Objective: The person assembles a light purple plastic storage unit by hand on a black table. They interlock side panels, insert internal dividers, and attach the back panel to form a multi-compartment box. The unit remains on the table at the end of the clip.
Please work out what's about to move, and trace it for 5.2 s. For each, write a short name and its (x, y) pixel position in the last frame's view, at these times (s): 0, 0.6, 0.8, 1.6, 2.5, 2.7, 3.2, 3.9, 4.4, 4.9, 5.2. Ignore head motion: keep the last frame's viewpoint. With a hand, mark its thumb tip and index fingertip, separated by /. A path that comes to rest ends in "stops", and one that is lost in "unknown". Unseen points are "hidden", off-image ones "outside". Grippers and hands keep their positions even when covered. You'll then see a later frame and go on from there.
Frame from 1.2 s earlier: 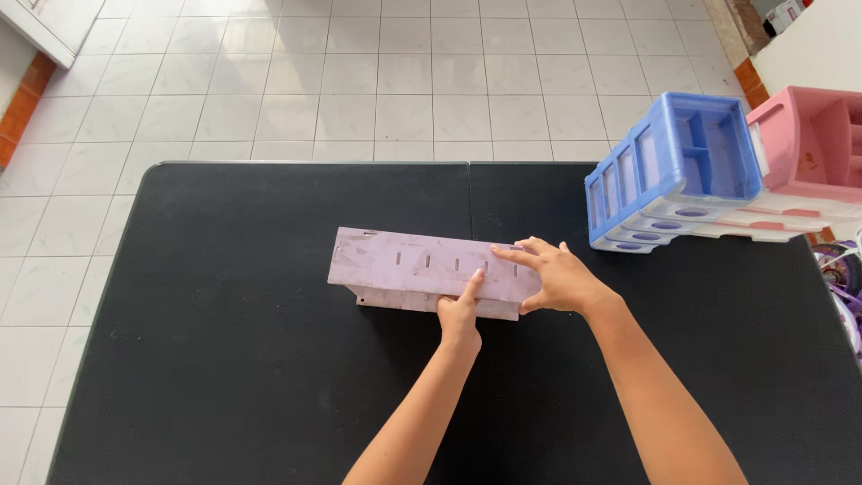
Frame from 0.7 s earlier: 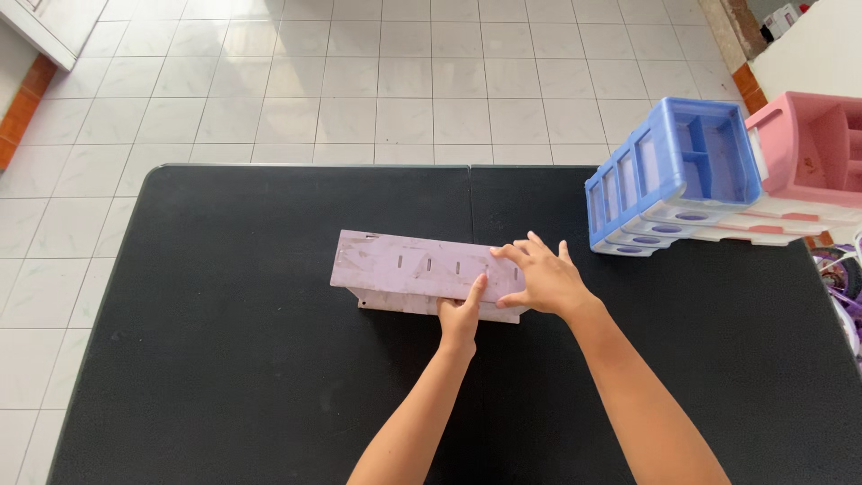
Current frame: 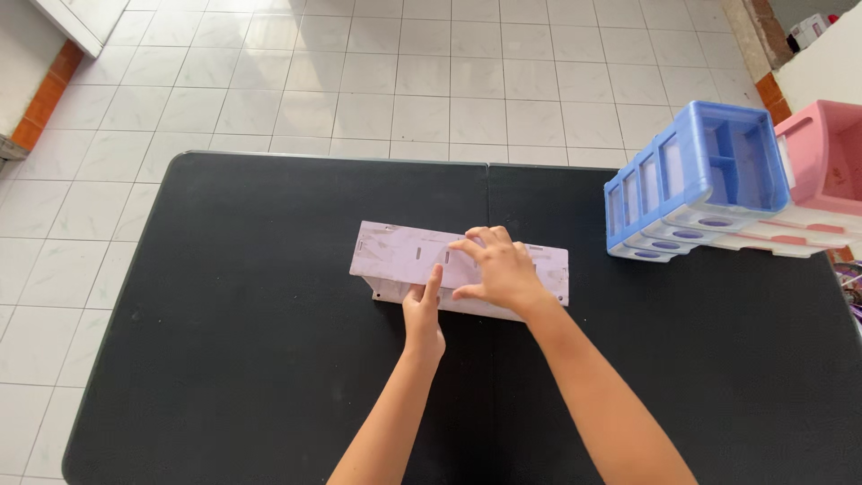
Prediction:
light purple slotted side panel: (461, 264) (459, 265) (460, 265) (460, 267) (484, 277) (484, 275) (483, 272) (482, 271) (486, 271) (472, 224) (458, 211)
light purple storage unit body with dividers: (463, 299) (463, 299) (463, 299) (463, 299) (472, 305) (470, 304) (468, 301) (470, 303) (471, 306) (478, 273) (472, 264)
left hand: (438, 269)/(438, 265) (435, 270)/(435, 262) (435, 270)/(437, 265) (434, 266)/(432, 264) (398, 271)/(403, 273) (395, 267)/(399, 272) (398, 267)/(395, 275) (398, 265)/(392, 271) (435, 319)/(413, 252) (413, 290)/(411, 228) (422, 267)/(400, 225)
right hand: (457, 302)/(455, 249) (452, 302)/(450, 253) (453, 302)/(451, 253) (453, 303)/(451, 254) (460, 332)/(435, 253) (429, 328)/(404, 263) (433, 332)/(406, 265) (429, 324)/(411, 292) (461, 334)/(477, 340) (509, 305)/(507, 309) (493, 295)/(503, 289)

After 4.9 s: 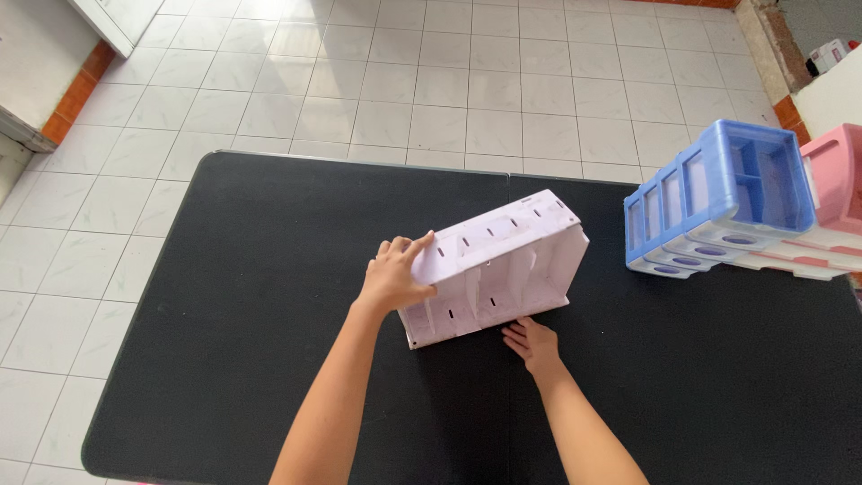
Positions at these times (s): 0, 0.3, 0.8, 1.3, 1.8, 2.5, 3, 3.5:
light purple slotted side panel: (490, 234) (477, 221) (402, 266) (396, 273) (396, 275) (384, 216) (406, 217) (408, 298)
light purple storage unit body with dividers: (493, 283) (488, 275) (476, 289) stops
left hand: (429, 296)/(430, 236) (439, 274)/(418, 232) (385, 298)/(394, 304) (382, 318)/(378, 314) (377, 332)/(368, 313) (379, 295)/(375, 278) (329, 246)/(326, 227) (317, 270)/(348, 250)
right hand: (521, 317)/(518, 321) (505, 306)/(515, 300) (524, 282)/(532, 281) (505, 307)/(526, 282) (502, 333)/(522, 291) (485, 268)/(483, 257) (462, 254)/(464, 248) (464, 265)/(442, 253)

